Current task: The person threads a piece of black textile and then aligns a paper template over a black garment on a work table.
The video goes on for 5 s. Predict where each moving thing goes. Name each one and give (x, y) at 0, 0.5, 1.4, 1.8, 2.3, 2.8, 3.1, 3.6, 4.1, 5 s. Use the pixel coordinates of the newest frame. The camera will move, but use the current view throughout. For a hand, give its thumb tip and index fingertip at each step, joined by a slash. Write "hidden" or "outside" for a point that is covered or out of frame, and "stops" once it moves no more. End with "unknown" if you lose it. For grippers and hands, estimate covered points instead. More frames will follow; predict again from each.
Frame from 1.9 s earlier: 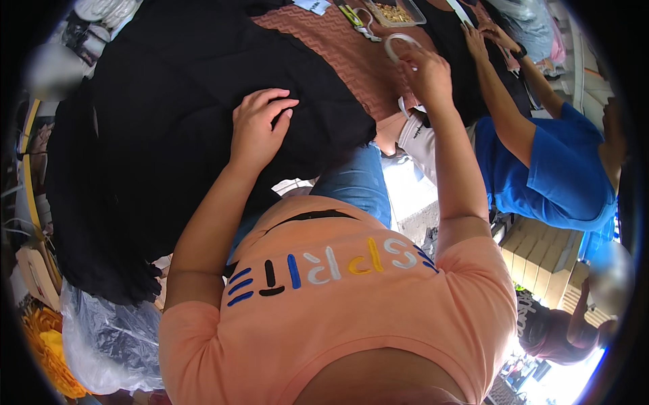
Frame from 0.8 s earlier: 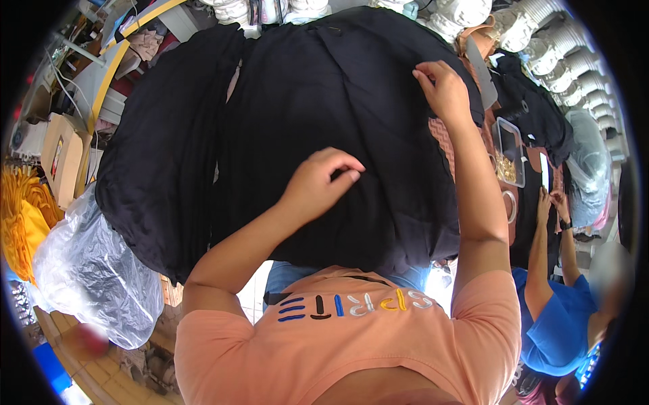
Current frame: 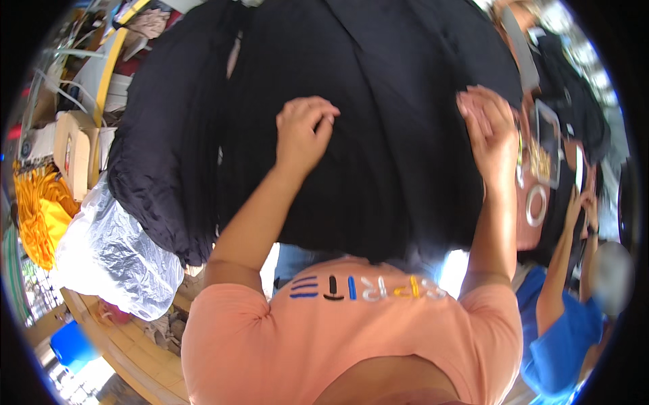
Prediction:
black garment with yellow neck label: (360, 127) (355, 133) (391, 100) (448, 202) (460, 258) (399, 221) (398, 234) (384, 219) (387, 220) (396, 227)
left hand: (329, 117)/(332, 113) (399, 246)/(406, 225) (523, 312)/(513, 302) unknown
right hand: (467, 109)/(470, 99) (457, 222)/(466, 216) (438, 171)/(433, 157) (474, 137)/(471, 126) unknown

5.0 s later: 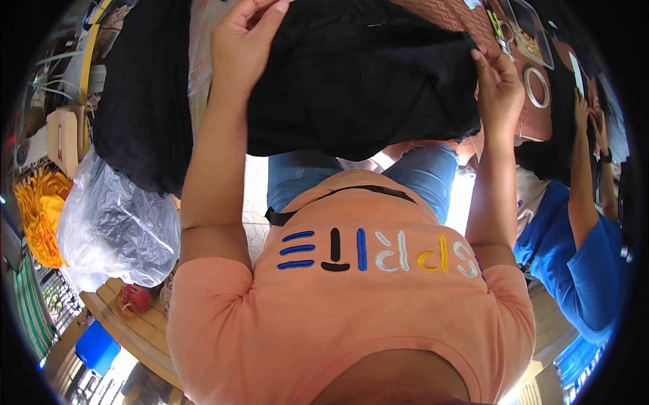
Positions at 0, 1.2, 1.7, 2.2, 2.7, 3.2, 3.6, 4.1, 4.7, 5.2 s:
black garment with yellow neck label: (360, 81) hidden hidden (345, 132) (356, 105) (366, 101) (369, 97) (374, 94) (385, 83) (392, 80)

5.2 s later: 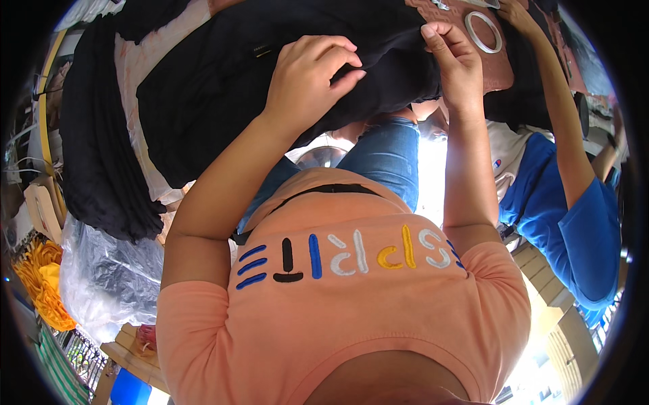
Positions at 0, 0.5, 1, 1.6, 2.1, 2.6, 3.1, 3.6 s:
black garment with yellow neck label: (284, 81) (282, 87) (272, 91) (271, 102) (261, 100) (250, 102) (251, 110) (257, 109)
left hand: (353, 65)/(353, 55) (380, 54)/(371, 40) (355, 55)/(353, 42) (353, 83)/(359, 73) (354, 77)/(353, 59) (346, 77)/(341, 69) (165, 101)/(160, 93) (194, 90)/(189, 80)
right hand: (428, 29)/(422, 27) (441, 28)/(425, 23) (445, 41)/(436, 32) (384, 84)/(381, 65) (373, 74)/(373, 62) (369, 71)/(365, 59) (368, 57)/(369, 53) (355, 55)/(356, 51)

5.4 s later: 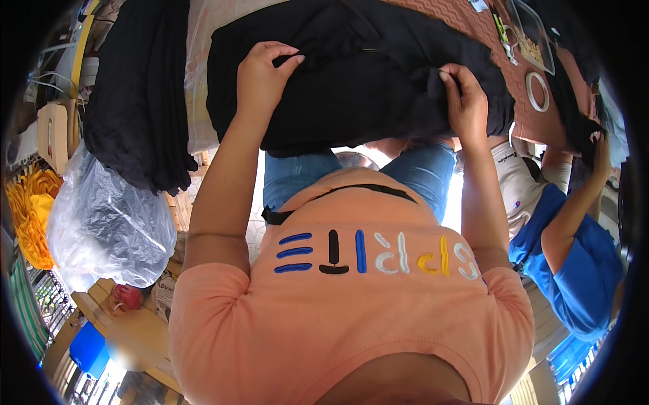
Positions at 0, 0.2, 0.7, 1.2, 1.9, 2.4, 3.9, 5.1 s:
black garment with yellow neck label: (360, 81) (363, 83) (369, 78) (376, 71) (375, 66) (372, 73) (340, 80) (347, 76)
left hand: (300, 59)/(291, 50) (254, 20)/(248, 7) unknown
right hand: (444, 76)/(446, 72) (485, 63)/(484, 55) unknown

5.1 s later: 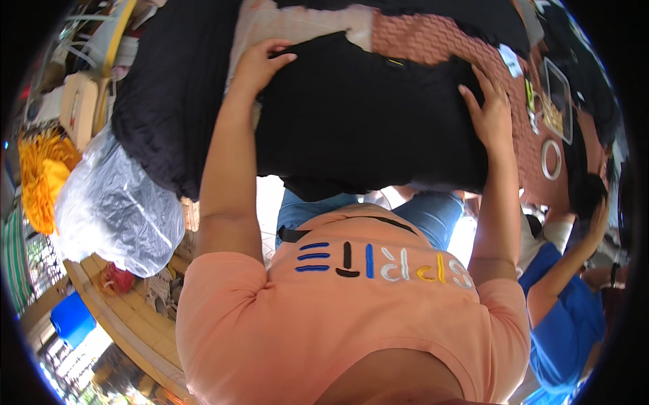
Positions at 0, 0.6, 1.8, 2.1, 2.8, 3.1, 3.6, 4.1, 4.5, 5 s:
black garment with yellow neck label: (370, 122) (379, 124) (369, 117) (368, 118) (381, 114) (381, 110) (395, 143) (396, 137) (380, 110) (373, 109)
left hand: (293, 58)/(286, 46) (289, 39)/(280, 36) (269, 32)/(261, 31) (277, 50)/(265, 61) (297, 34)/(285, 32) (282, 11)/(274, 13) (100, 67)/(94, 68) outside (281, 23)/(275, 21) (310, 16)/(305, 6)
right hand: (466, 87)/(477, 68) (490, 71)/(494, 67) (483, 60)/(486, 59) (484, 60)/(487, 59) (481, 59)/(485, 58) (484, 58)/(487, 57) (609, 175)/(613, 164) (587, 91)/(586, 80) (479, 54)/(484, 50) (504, 61)/(512, 52)

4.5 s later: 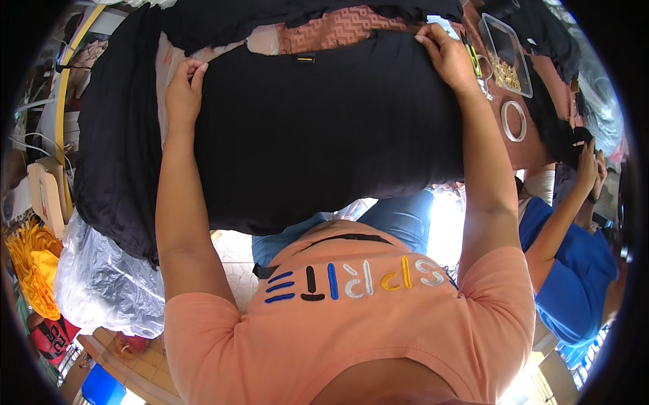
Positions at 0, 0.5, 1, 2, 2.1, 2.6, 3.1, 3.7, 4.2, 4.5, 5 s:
white notched paper template: outside outside outside outside outside (408, 117) (394, 121) (394, 119) (375, 121) (375, 115) (373, 111)
left hand: (204, 66)/(198, 64) (227, 54)/(219, 45) (378, 124)/(363, 76) (382, 125)/(356, 77) (381, 124)/(356, 77) (364, 139)/(350, 93) (377, 193)/(380, 146) (387, 196)/(384, 154) (373, 195)/(366, 160) (372, 190)/(365, 156) (370, 188)/(363, 154)
right hand: (418, 39)/(424, 33) (447, 42)/(455, 29) (384, 79)/(395, 43) outside outside (413, 205)/(446, 159) (422, 122)/(426, 94) (399, 103)/(408, 73) (382, 103)/(386, 76) (380, 92)/(384, 67) (378, 77)/(379, 54)

